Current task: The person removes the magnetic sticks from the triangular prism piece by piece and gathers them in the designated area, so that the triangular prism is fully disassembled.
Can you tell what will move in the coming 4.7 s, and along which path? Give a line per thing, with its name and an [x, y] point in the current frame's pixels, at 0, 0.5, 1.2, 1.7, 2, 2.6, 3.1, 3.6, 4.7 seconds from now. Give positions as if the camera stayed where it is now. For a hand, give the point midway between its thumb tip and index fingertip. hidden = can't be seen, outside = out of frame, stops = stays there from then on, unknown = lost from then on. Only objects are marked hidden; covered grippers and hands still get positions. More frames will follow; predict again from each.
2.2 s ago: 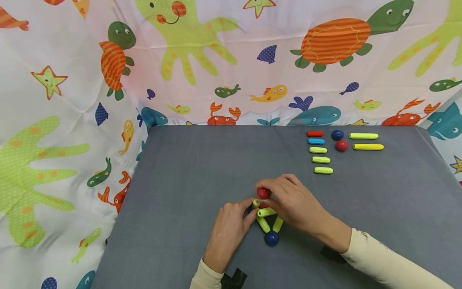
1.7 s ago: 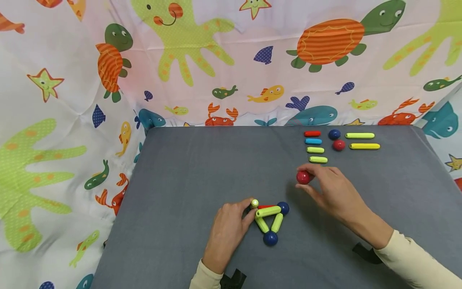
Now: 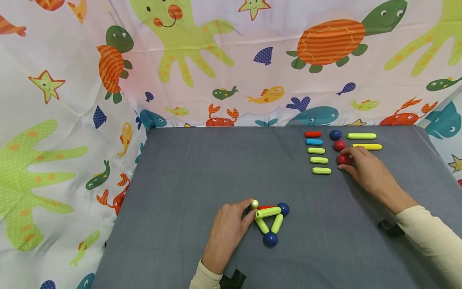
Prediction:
long lime-green magnetic stick: [269, 212] [269, 212] [268, 212] [273, 208] [279, 204] [283, 204] [284, 205] [296, 190] [374, 162]
right hand: [341, 162] [314, 172] [272, 212] [275, 211] [279, 208] [283, 207] [283, 209] [293, 197] [374, 167]

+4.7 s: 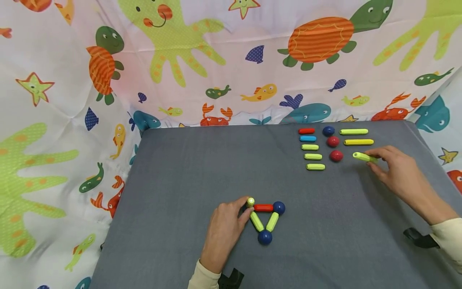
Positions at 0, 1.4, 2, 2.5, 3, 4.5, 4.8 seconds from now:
short lime-green magnetic stick: [250, 202] [250, 203] [250, 202] [250, 203] [252, 205] [287, 184] [303, 183]
right hand: [365, 162] [361, 155] [286, 180] [252, 203] [249, 207] [289, 186] [302, 185]

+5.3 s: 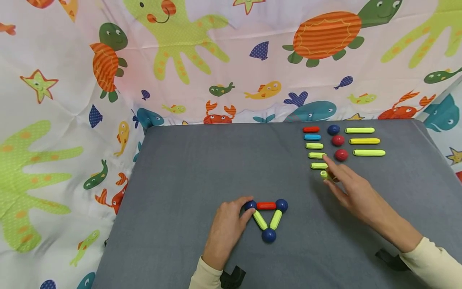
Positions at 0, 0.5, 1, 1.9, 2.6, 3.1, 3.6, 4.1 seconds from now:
right hand: [320, 172] [319, 180] [320, 179] [288, 205] [279, 208] [279, 208] [280, 208] [290, 201]

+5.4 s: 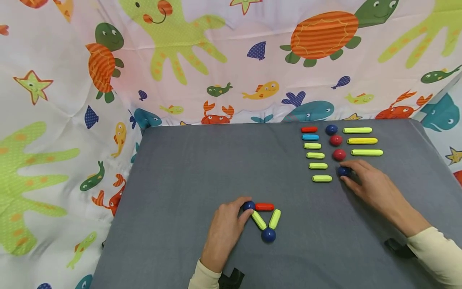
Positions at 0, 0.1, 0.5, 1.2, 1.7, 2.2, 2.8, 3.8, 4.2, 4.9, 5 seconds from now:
short lime-green magnetic stick: [274, 219] [274, 219] [274, 219] [276, 225] [277, 229] [285, 227] [297, 218] [327, 192] stops
dark blue magnetic ball: [269, 235] [269, 235] [269, 235] [269, 235] [269, 235] [274, 232] [280, 222] stops
left hand: [255, 204] [254, 204] [255, 204] [255, 205] [256, 206] [252, 210] [253, 213] [253, 214] unknown
right hand: [340, 173] [341, 173] [317, 184] [278, 227] [277, 230] [280, 229] [291, 218] [322, 193] [320, 193] [272, 201] [268, 202]

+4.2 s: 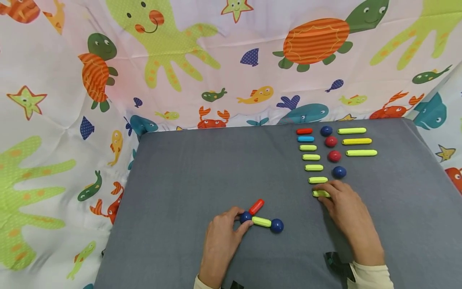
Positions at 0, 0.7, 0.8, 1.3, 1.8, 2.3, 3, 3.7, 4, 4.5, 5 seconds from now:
short red magnetic stick: [256, 207] [256, 207] [257, 208] [255, 212] [255, 213] [256, 214] [262, 210] [320, 209] [327, 210] [325, 210] [329, 210]
dark blue magnetic ball: [276, 226] [276, 226] [276, 226] hidden hidden hidden [276, 238] [281, 223] [281, 223] [281, 219] [281, 218]
right hand: [316, 194] [269, 204] [265, 205] [252, 211] [254, 212] [254, 213] [261, 210] [314, 208] [322, 209] [321, 209] [316, 206]

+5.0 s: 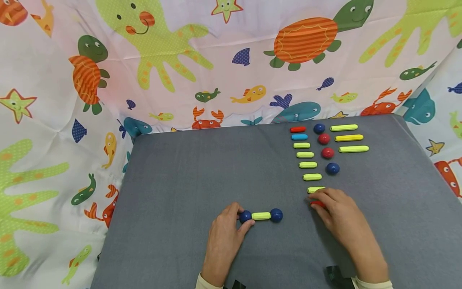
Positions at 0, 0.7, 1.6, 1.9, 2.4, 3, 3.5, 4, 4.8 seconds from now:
dark blue magnetic ball: [276, 215] [275, 215] hidden hidden hidden [295, 204] [335, 189] stops
right hand: [310, 202] [271, 215] [267, 217] [267, 216] [268, 217] [290, 203] [328, 188] [334, 187] [326, 186]

